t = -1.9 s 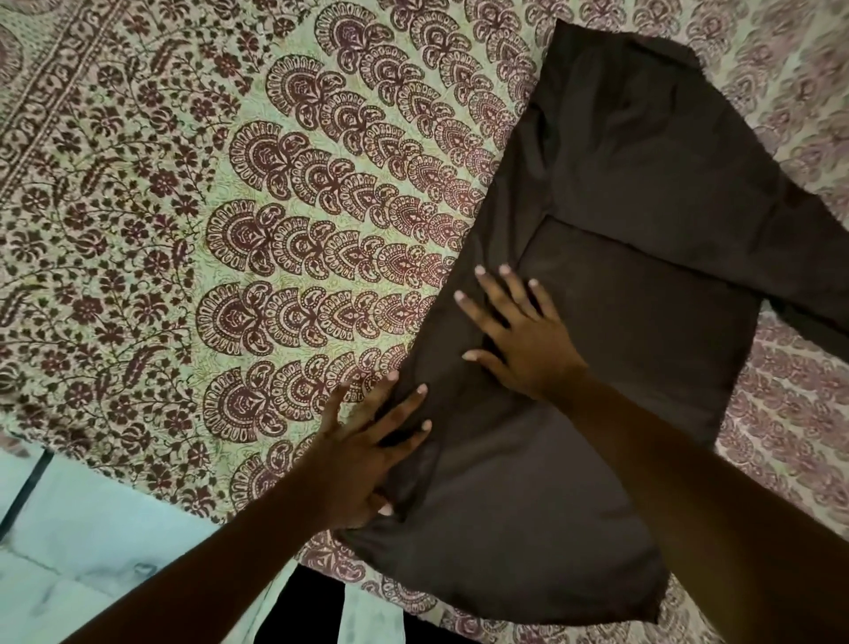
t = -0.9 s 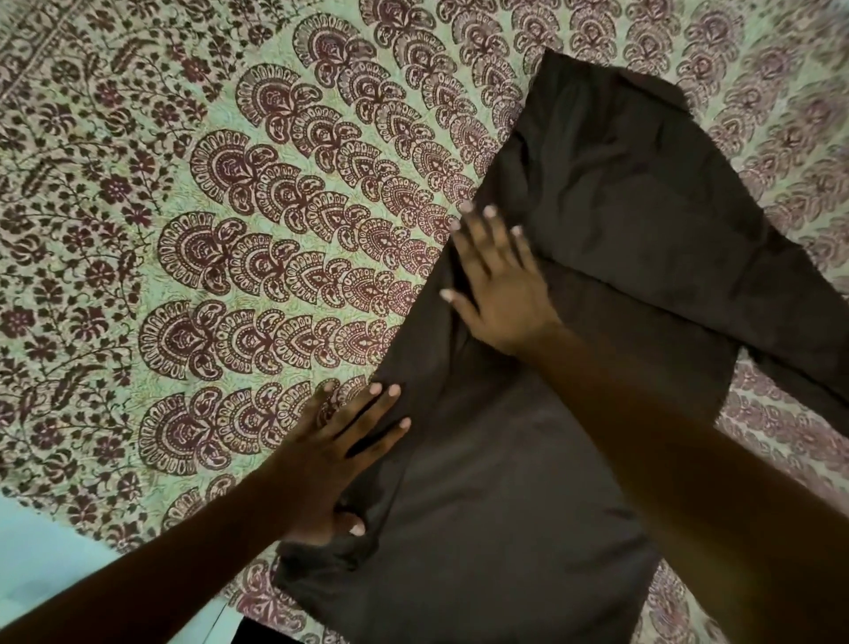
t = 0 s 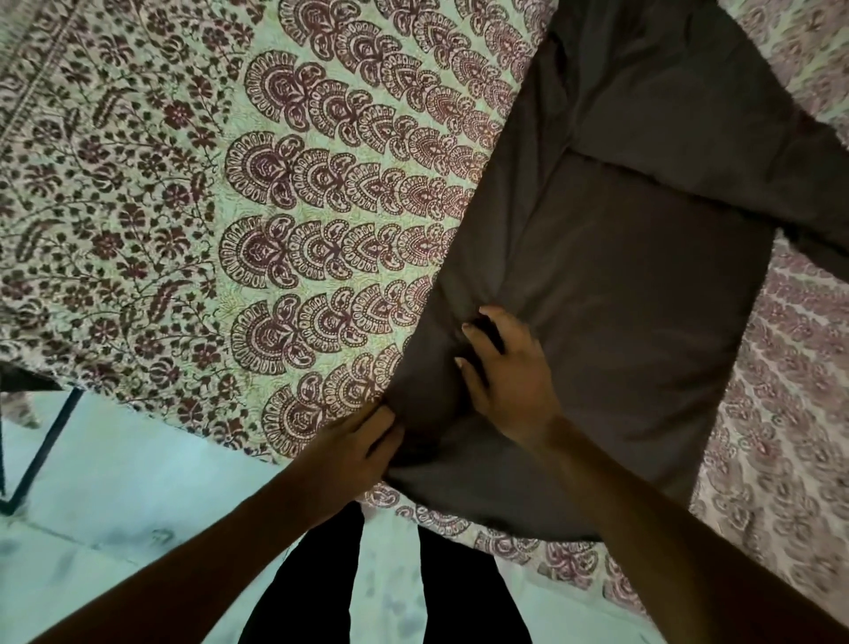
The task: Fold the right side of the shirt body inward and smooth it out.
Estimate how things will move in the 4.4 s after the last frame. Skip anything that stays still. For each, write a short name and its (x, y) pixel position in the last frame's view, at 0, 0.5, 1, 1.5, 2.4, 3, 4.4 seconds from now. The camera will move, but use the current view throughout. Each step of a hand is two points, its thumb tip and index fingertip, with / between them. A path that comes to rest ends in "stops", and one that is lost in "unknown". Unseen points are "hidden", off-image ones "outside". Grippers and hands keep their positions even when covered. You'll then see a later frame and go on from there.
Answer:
left hand: (377, 434)/(391, 423) (368, 452)/(375, 411) (362, 447)/(368, 432) (379, 457)/(394, 444) (459, 367)/(475, 263) (480, 348)/(496, 232) (533, 179)/(530, 123)
right hand: (463, 356)/(472, 326) (414, 400)/(467, 359) (424, 424)/(468, 395) (444, 380)/(436, 332) (541, 185)/(561, 162) (554, 163)/(582, 140) outside

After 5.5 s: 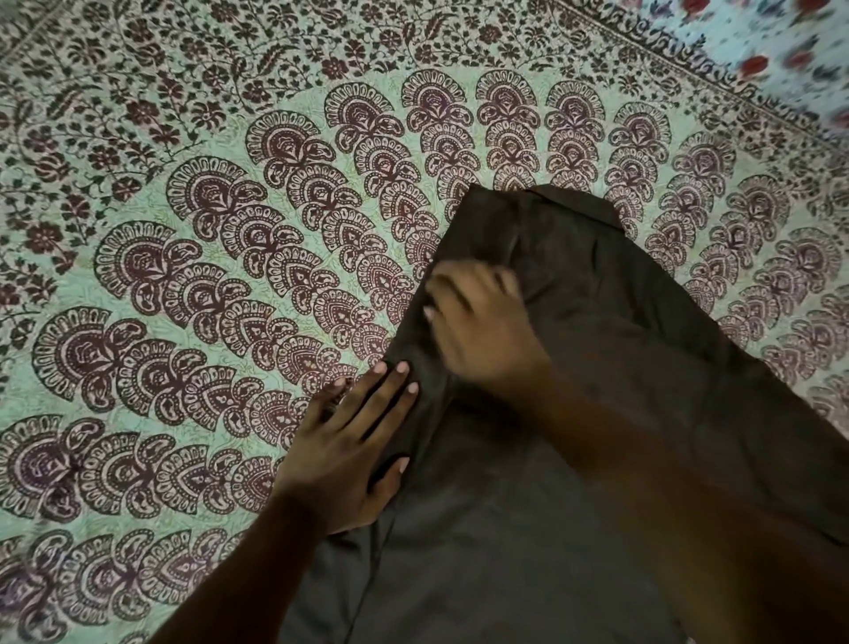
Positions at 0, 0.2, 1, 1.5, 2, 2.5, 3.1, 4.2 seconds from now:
dark brown long-sleeved shirt: (537, 458) (532, 465) (532, 465) (532, 465) (532, 465) (532, 465) (519, 476) (517, 502)
left hand: (400, 456)/(405, 382) (399, 456)/(404, 381) (397, 493)/(393, 415) outside outside outside outside outside
right hand: (430, 308)/(436, 281) (433, 324)/(453, 262) (401, 376)/(417, 324) outside/(329, 563) outside outside outside outside

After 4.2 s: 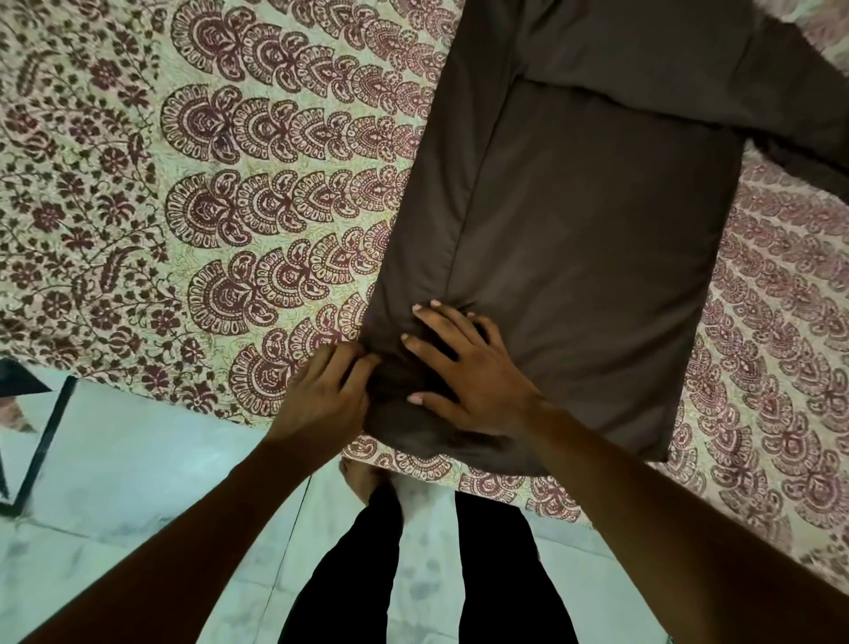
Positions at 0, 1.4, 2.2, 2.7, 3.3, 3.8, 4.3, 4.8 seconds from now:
left hand: (362, 382)/(368, 358) (346, 402)/(344, 402) (359, 401)/(349, 383) (353, 406)/(361, 380) (382, 384)/(385, 340) (397, 366)/(404, 312) (441, 346)/(433, 260) (501, 218)/(479, 173)
right hand: (414, 386)/(408, 335) (420, 390)/(426, 386) (422, 391)/(430, 388) (432, 407)/(435, 398) (439, 315)/(429, 267) (453, 251)/(446, 205) (471, 171)/(468, 115) (555, 107)/(552, 69)

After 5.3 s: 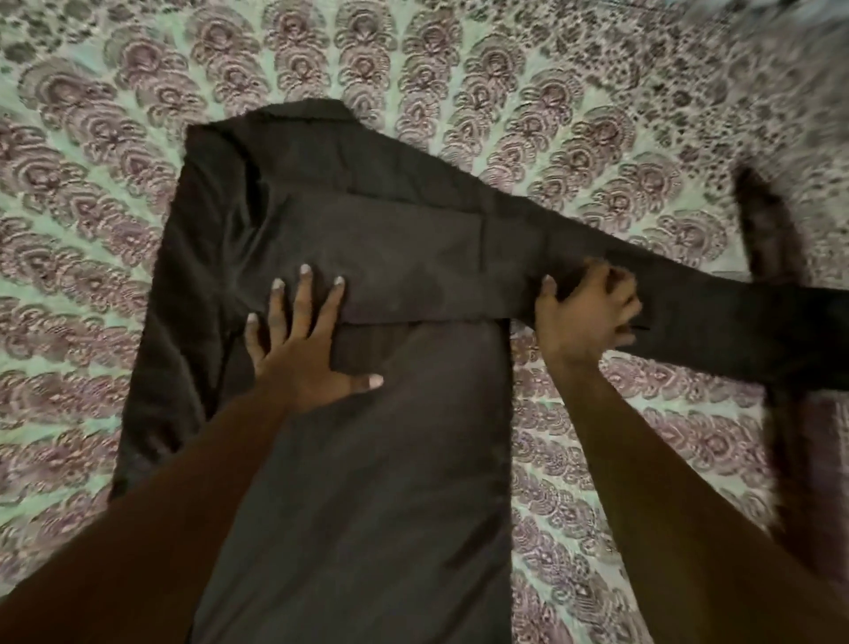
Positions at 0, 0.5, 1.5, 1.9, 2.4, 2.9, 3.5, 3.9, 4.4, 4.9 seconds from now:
dark brown long-sleeved shirt: (338, 365) (331, 356) (319, 451) (322, 454) (337, 440) (351, 396) stops
left hand: (390, 381)/(339, 276) (387, 377)/(341, 276) (147, 541)/(113, 458) outside/(130, 602) outside/(153, 621) outside/(139, 621) outside/(144, 611) (153, 546)/(149, 510) (195, 452)/(176, 378) (195, 448)/(179, 373)
right hand: (551, 281)/(586, 271) (604, 282)/(635, 291) outside outside outside outside/(211, 572) (217, 503)/(220, 427) (222, 452)/(226, 379) (211, 397)/(196, 342) (171, 236)/(182, 178)

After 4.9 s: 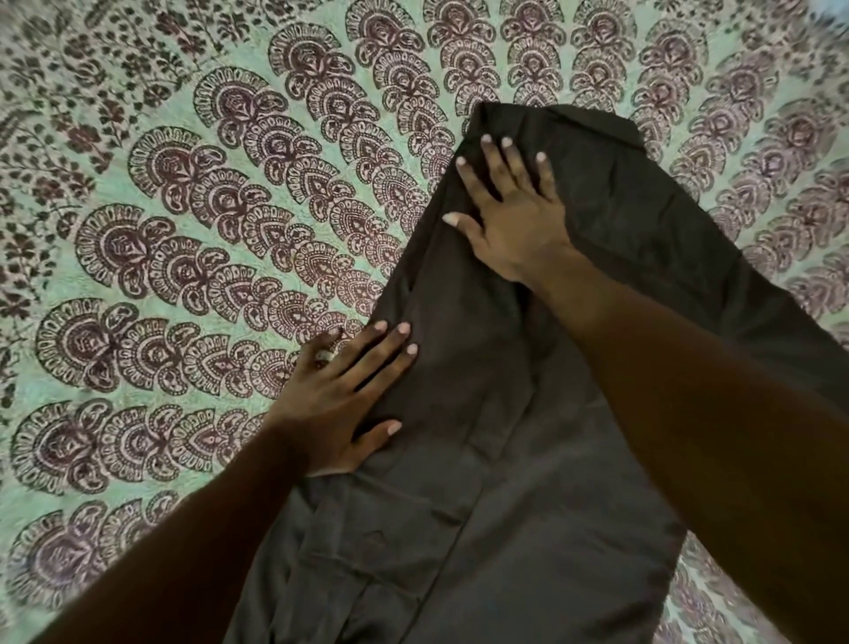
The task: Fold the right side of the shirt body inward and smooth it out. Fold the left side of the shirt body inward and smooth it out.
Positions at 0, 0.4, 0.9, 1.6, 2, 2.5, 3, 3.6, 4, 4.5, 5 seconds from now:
dark brown long-sleeved shirt: (537, 425) (537, 425) (537, 425) (537, 425) (537, 425) (537, 425) (537, 425) (514, 429) (484, 452) (487, 417) (496, 392)
left hand: (394, 414)/(402, 340) (391, 415)/(402, 340) (392, 417)/(401, 340) outside/(345, 512) outside/(362, 516) (719, 637)/(734, 561) (825, 583)/outside outside (756, 430)/(767, 399) (335, 100)/(330, 81) (300, 123)/(316, 58)
right hand: (449, 211)/(468, 155) (456, 164)/(502, 114) (447, 402)/(469, 338) outside/(364, 575) outside/(369, 635) outside outside outside outside (646, 334)/(678, 335) (548, 307)/(575, 315)

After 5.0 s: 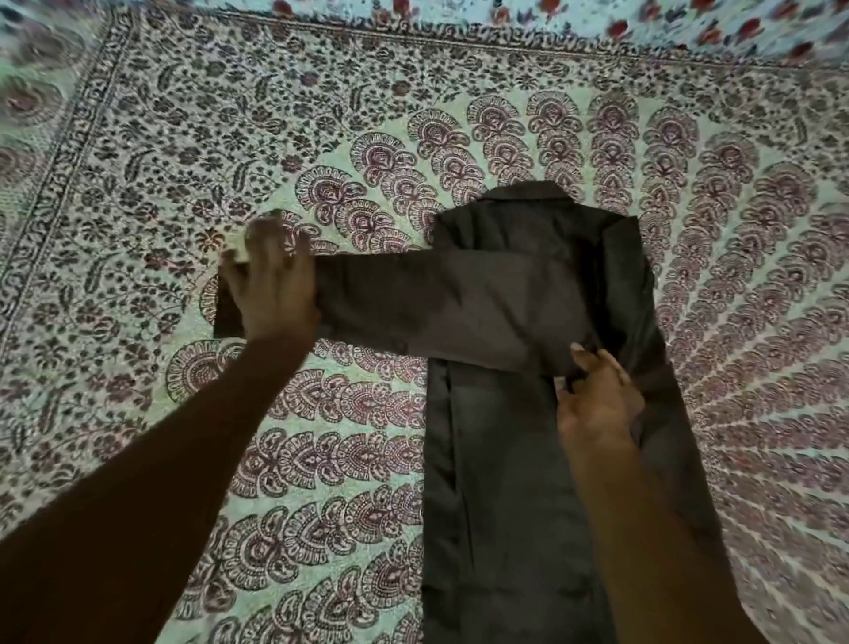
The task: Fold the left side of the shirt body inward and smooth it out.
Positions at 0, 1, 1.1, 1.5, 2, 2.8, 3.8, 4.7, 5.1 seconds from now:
dark brown long-sleeved shirt: (544, 432) (525, 434) (522, 431) (521, 437) (540, 457) (552, 470) (561, 493) (582, 507) (591, 514)
left hand: (302, 296)/(296, 244) (645, 313)/(630, 273) (634, 309)/(626, 265) (644, 357)/(640, 313) (683, 617)/(648, 567) outside outside outside outside
right hand: (564, 353)/(585, 348) (664, 394)/(687, 398) (661, 394)/(693, 407) (667, 474)/(710, 484) (700, 643)/(738, 628) outside (683, 617)/(674, 620) outside outside

